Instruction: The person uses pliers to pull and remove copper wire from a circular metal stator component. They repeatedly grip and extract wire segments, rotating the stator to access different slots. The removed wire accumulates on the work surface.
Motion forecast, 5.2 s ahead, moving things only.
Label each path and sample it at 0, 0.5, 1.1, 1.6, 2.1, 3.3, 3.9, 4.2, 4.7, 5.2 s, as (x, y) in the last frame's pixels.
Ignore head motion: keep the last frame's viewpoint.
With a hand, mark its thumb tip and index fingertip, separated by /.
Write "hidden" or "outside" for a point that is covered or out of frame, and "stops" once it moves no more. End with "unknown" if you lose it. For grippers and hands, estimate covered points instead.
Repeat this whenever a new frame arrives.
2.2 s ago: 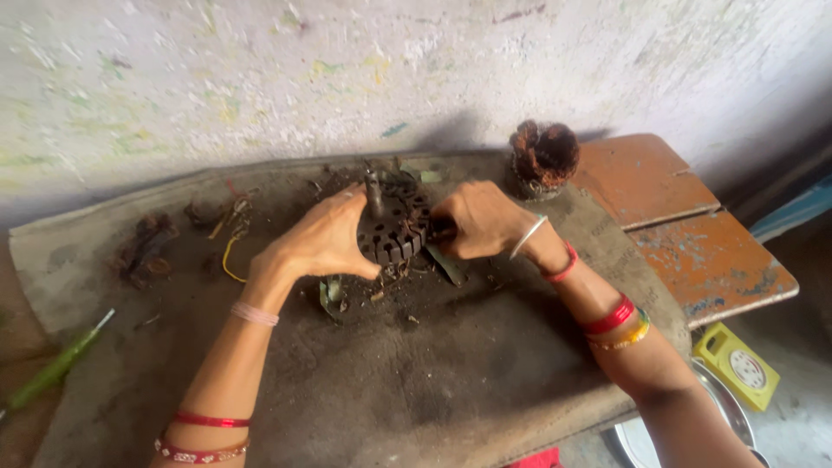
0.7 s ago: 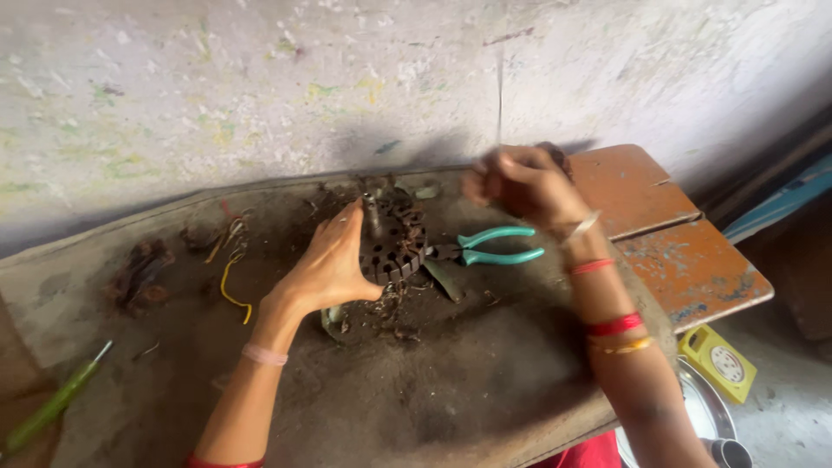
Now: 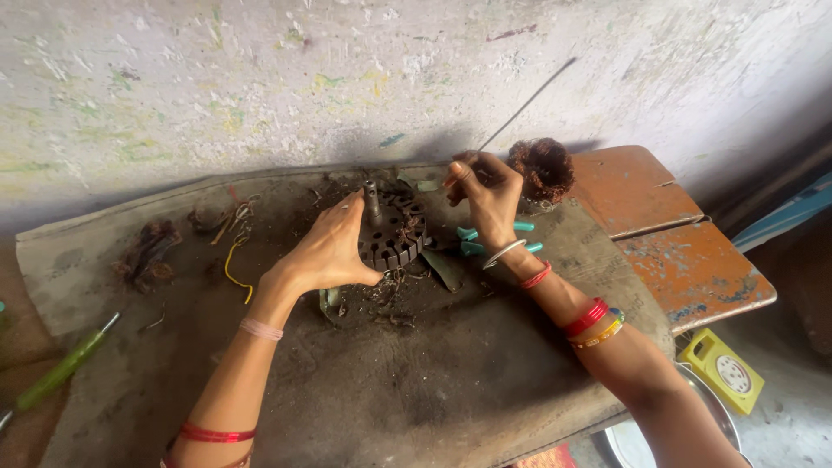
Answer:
round slotted metal stator: (389, 229) (391, 228) (388, 229) (392, 227) (376, 197) (383, 217) stops
long red-handled screwdriver: (497, 134) (482, 139) (464, 140) (484, 159) (490, 150) (495, 153) (480, 164) (463, 185) (478, 191) (476, 191)
left hand: (376, 277)/(354, 190) (393, 283)/(354, 181) (381, 277)/(395, 209) (396, 272)/(402, 214) (371, 225)/(372, 203) (369, 189)/(372, 196) (351, 193)/(331, 163) (352, 186)/(350, 170) (361, 200)/(358, 181) (360, 197)/(357, 173)
right hand: (453, 162)/(451, 159) (450, 165)/(450, 170) (441, 177)/(445, 173) (439, 180)/(438, 174) (446, 175)/(448, 162) (487, 149)/(484, 152) (493, 147)/(490, 152) (489, 153)/(476, 174) (502, 150)/(492, 178) (492, 152)/(485, 177)

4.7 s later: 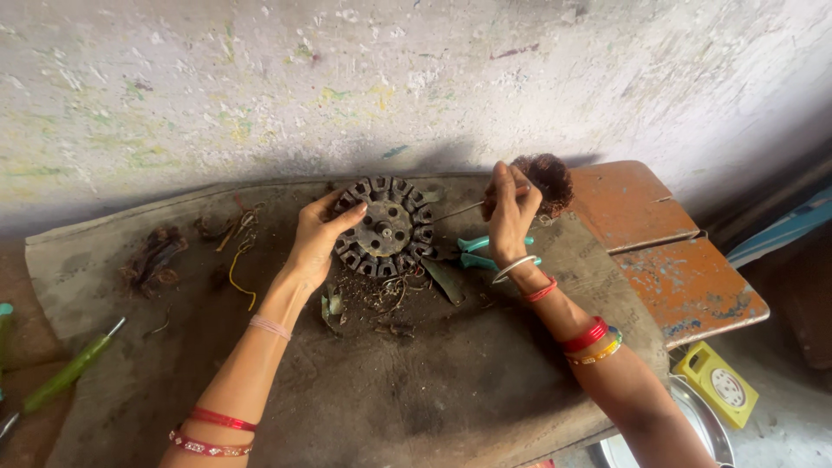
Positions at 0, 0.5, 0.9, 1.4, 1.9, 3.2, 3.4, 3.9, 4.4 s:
long red-handled screwdriver: (481, 204) (478, 204) (477, 188) (478, 191) (481, 178) (471, 187) (467, 192) stops
left hand: (367, 212)/(364, 193) (366, 209)/(363, 186) (360, 210)/(366, 203) (364, 210)/(359, 187) (347, 198)/(350, 220) (346, 199)/(340, 203) (345, 195)/(338, 197) (332, 191)/(335, 200) (334, 191)/(335, 199)
right hand: (505, 165)/(494, 191) (494, 166)/(488, 190) (484, 167)/(484, 172) (507, 170)/(485, 185) (510, 163)/(488, 170) (489, 166)/(473, 178) (486, 168)/(471, 181) (483, 167)/(468, 182) (479, 169)/(467, 184)

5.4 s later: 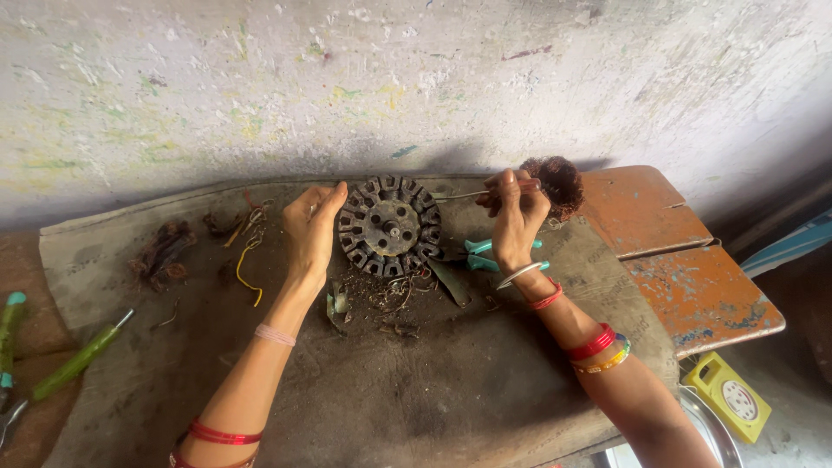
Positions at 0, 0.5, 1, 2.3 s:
left hand: (343, 190)/(343, 212) (345, 190)/(345, 210) (347, 190)/(346, 208) (343, 188)/(343, 190)
right hand: (510, 171)/(489, 184) (504, 171)/(485, 186) (499, 171)/(481, 185) (493, 175)/(477, 187)

